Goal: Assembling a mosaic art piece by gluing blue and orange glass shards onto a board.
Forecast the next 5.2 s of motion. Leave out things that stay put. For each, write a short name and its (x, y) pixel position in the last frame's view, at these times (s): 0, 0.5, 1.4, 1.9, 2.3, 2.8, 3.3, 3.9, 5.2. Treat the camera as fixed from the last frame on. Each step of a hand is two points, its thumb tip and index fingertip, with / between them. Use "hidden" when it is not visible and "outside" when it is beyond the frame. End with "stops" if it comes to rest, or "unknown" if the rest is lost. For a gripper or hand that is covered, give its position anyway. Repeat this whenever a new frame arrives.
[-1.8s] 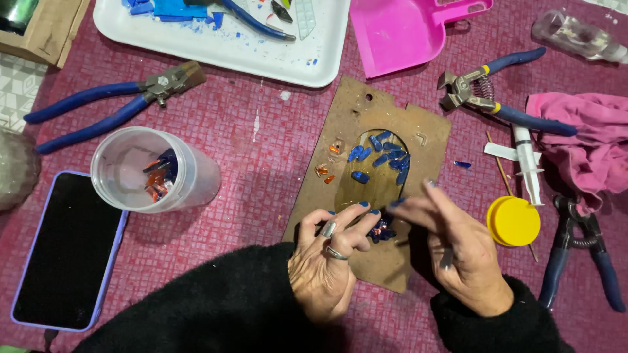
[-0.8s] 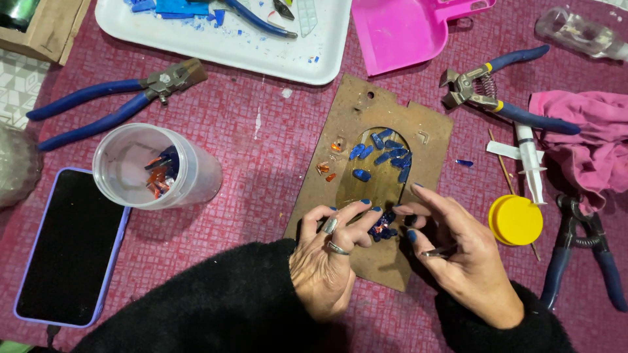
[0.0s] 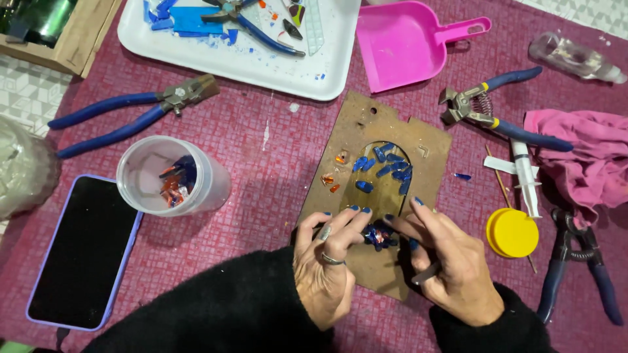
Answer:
metal tweezers: (426, 274) (431, 263) (415, 266) (419, 278) hidden hidden hidden (396, 281) (517, 309)
blue glass shard: hidden hidden hidden hidden (439, 273) (462, 282) hidden hidden hidden
left hand: (345, 268)/(355, 226) (341, 260)/(355, 230) (378, 247)/(396, 231) (373, 246)/(393, 232) (421, 294)/(431, 297) (460, 313)/(467, 309) (362, 231)/(379, 224) (372, 226)/(384, 208) (485, 226)/(493, 220)
right hand: (425, 248)/(417, 200) (419, 239)/(424, 193) (410, 257)/(407, 231) (421, 261)/(413, 237) (488, 277)/(491, 268) (493, 313)/(500, 294) (402, 267)/(409, 244) (405, 270)/(397, 243) (519, 298)/(520, 272)

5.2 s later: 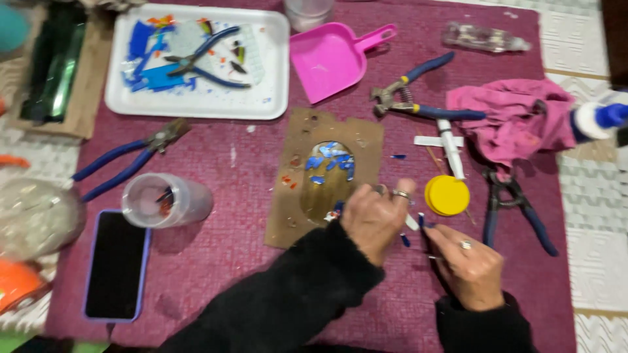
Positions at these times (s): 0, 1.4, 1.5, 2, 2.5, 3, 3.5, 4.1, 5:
metal tweezers: (435, 258) (350, 204) (351, 204) (359, 203) (451, 212) (469, 228) (425, 245) (341, 230) (436, 205)
blue glass shard: hidden hidden hidden hidden (373, 217) (390, 220) (404, 224) stops
blue glass shard: hidden hidden hidden hidden (410, 214) (434, 231) (423, 235) (406, 241) (406, 241)
left hand: (395, 199)/(399, 194) (318, 204)/(320, 189) (321, 205)/(321, 189) (321, 203)/(328, 195) (368, 221)/(363, 211) (412, 210)/(411, 210) (292, 209)/(287, 198) (318, 223)/(314, 210) (393, 178)/(394, 159)
right hand: (438, 250)/(430, 229) (332, 219)/(340, 208) (334, 218)/(342, 206) (344, 209)/(349, 206) (426, 216)/(423, 216) (447, 233)/(443, 233) (408, 236)/(408, 228) (335, 235)/(328, 222) (413, 199)/(414, 192)

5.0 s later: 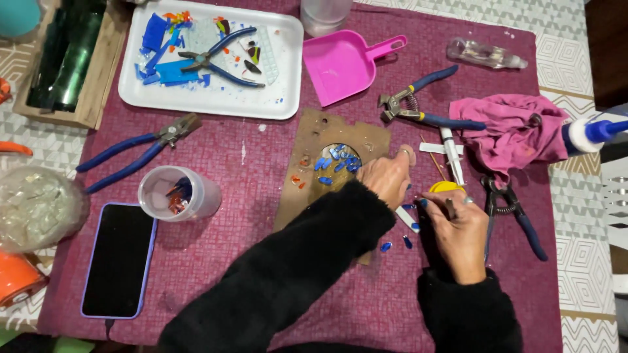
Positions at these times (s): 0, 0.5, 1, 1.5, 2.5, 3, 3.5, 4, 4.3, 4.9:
metal tweezers: (449, 208) (435, 220) (346, 215) (359, 216) (337, 195) (335, 193) (331, 195) (375, 183) (410, 185) (464, 199)
left hand: (407, 180)/(409, 161) (337, 186)/(351, 151) (323, 210)/(329, 202) (300, 200)/(299, 186) (313, 215)/(314, 197) (312, 215)/(315, 193) (318, 219)/(326, 192) (325, 215)/(340, 194) (332, 210)/(346, 190) (390, 179)/(403, 148)
right hand: (427, 201)/(428, 194) (426, 208)/(424, 197) (366, 221)/(359, 209) (399, 231)/(399, 220) (378, 215)/(389, 199) (377, 215)/(384, 194) (372, 213)/(382, 195) (411, 197)/(430, 189) (427, 198)/(447, 189) (436, 202)/(453, 192)

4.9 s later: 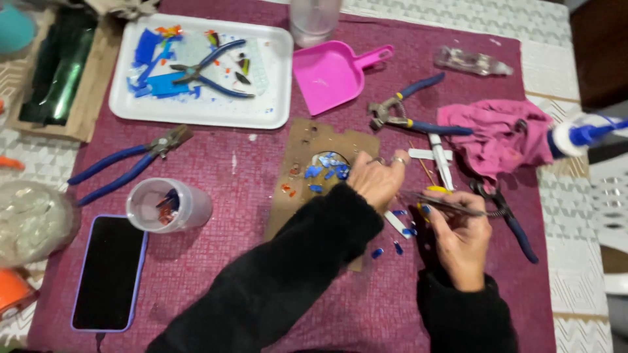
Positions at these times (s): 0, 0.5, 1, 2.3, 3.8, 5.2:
pink cloth: (496, 134) (496, 134) (496, 134) (612, 318) (489, 277) (488, 272)
metal tweezers: (455, 206) (509, 213) (489, 241) stops
blue glass shard: (398, 248) (398, 248) (398, 248) (398, 248) (435, 281) hidden
left hand: (386, 188)/(397, 157) (384, 174)/(400, 151) (415, 120)/(415, 119) (404, 143)/(410, 145) (428, 279)/(423, 275) (432, 287)/(429, 285)
right hand: (431, 208)/(448, 199) (460, 210)/(483, 201) (457, 206)/(462, 199) outside (434, 287)/(439, 280) (461, 288)/(465, 276)

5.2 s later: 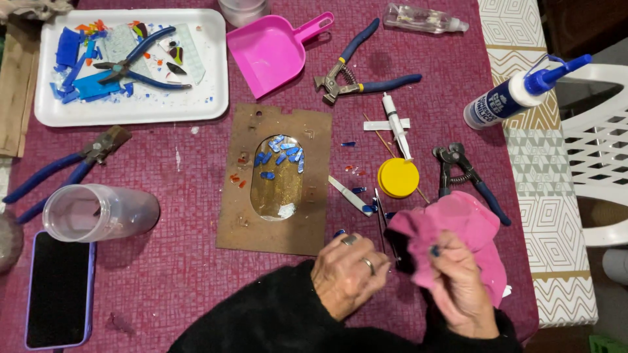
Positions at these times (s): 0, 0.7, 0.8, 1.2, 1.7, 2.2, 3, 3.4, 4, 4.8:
blue glass shard: (368, 208) hidden hidden hidden (403, 241) (397, 237) (402, 246) (386, 239) (366, 231) (366, 231)
blue glass shard: (358, 189) (358, 189) (358, 189) (358, 189) (358, 189) (358, 189) (358, 189) (358, 189) (379, 205) (409, 228)
left hand: (384, 265)/(380, 264) (359, 208)/(363, 204) (362, 209)/(363, 211) (390, 239)/(388, 230) (395, 246)/(389, 243) (396, 249)/(382, 254) (391, 260)/(388, 254) (374, 257)/(368, 257) (358, 195)/(355, 194) (403, 234)/(408, 212)
right hand: (428, 259)/(432, 247) (488, 246)/(486, 217) (477, 251)/(476, 217) (403, 244)/(404, 230) (431, 231)/(430, 218) (406, 245)/(404, 230) (414, 247)/(412, 231) (449, 238)/(450, 225) (437, 234)/(451, 228) (417, 236)/(426, 224)

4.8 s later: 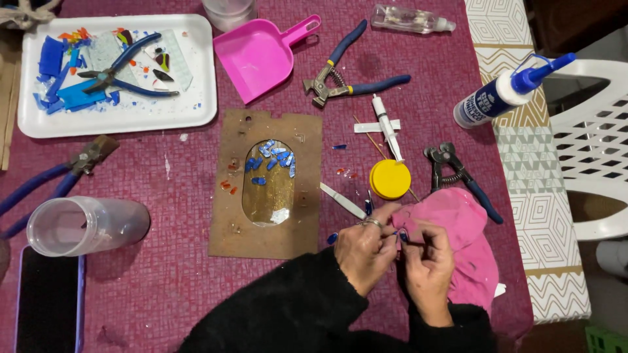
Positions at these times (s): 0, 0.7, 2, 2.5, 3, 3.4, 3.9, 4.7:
pink cloth: (453, 237) (453, 237) (453, 238) (451, 237) (450, 235) (456, 240) (463, 242) (460, 257)
blue glass shard: (397, 233) (403, 239) hidden (406, 250) (403, 242) (404, 256) hidden hidden
left hand: (393, 239)/(397, 216) (400, 243)/(390, 205) (397, 248)/(393, 244) (400, 260)/(399, 257) (394, 253)/(397, 247) (399, 258)/(404, 249) (350, 229)/(354, 218) (368, 213)/(364, 205)
right hand: (407, 240)/(415, 227) (408, 246)/(413, 228) (409, 255)/(416, 246) (430, 242)/(436, 232) (444, 246)/(437, 236) (412, 260)/(417, 250) (492, 240)/(504, 226) (487, 270)/(483, 276)

